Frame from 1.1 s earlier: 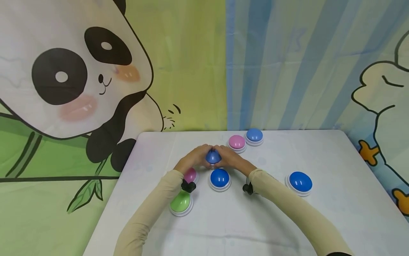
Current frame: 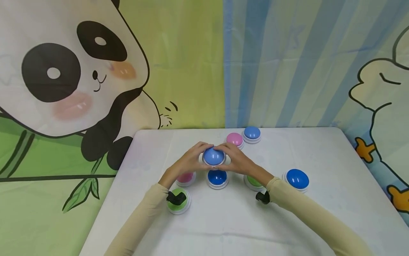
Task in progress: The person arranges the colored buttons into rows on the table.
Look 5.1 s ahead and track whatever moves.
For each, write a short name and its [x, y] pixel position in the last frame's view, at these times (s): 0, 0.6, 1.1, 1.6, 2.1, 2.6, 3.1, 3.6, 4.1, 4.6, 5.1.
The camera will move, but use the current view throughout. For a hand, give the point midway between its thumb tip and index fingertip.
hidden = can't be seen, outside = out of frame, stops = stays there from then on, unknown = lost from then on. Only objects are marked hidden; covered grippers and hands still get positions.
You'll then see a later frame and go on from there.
light blue button: [214, 156] [215, 185] [217, 200] stops
left hand: [212, 158] [213, 187] [216, 201] [216, 202] [217, 203] [217, 204] [216, 204] [217, 186] [228, 151] [239, 131] [247, 136]
right hand: [213, 160] [215, 188] [217, 203] [216, 205] [217, 205] [217, 206] [217, 206] [223, 193] [236, 151] [252, 134] [251, 135]

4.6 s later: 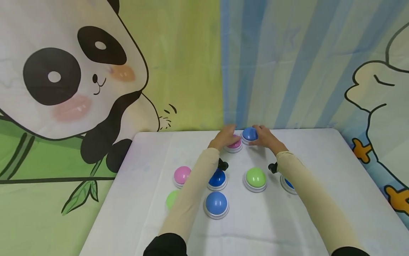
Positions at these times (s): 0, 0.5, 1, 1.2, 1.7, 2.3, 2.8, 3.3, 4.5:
light blue button: [250, 135] [250, 135] [253, 133] [256, 132] [254, 136] [257, 175] [256, 193] [257, 203] [261, 205]
left hand: [237, 132] [245, 137] [249, 135] [251, 134] [249, 139] [250, 179] [251, 198] [253, 208] [256, 208]
right hand: [250, 135] [249, 137] [252, 134] [255, 134] [254, 139] [257, 179] [255, 200] [256, 209] [258, 208]

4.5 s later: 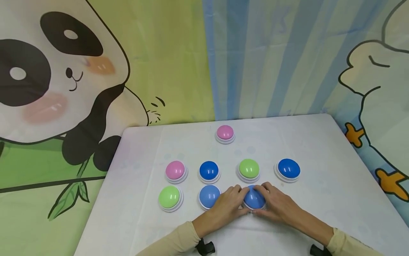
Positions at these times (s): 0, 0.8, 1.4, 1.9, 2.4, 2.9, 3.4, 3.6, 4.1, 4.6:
pink button: [225, 134] [225, 134] [225, 134] [223, 135] [222, 135] [227, 163] [243, 175] [261, 178] [282, 181] [294, 200]
left hand: [249, 201] [220, 143] [216, 134] [221, 137] [221, 136] [223, 163] [241, 177] [259, 180] [280, 184] [293, 204]
right hand: [252, 201] [227, 150] [225, 134] [224, 135] [222, 136] [226, 164] [242, 178] [260, 181] [282, 185] [295, 204]

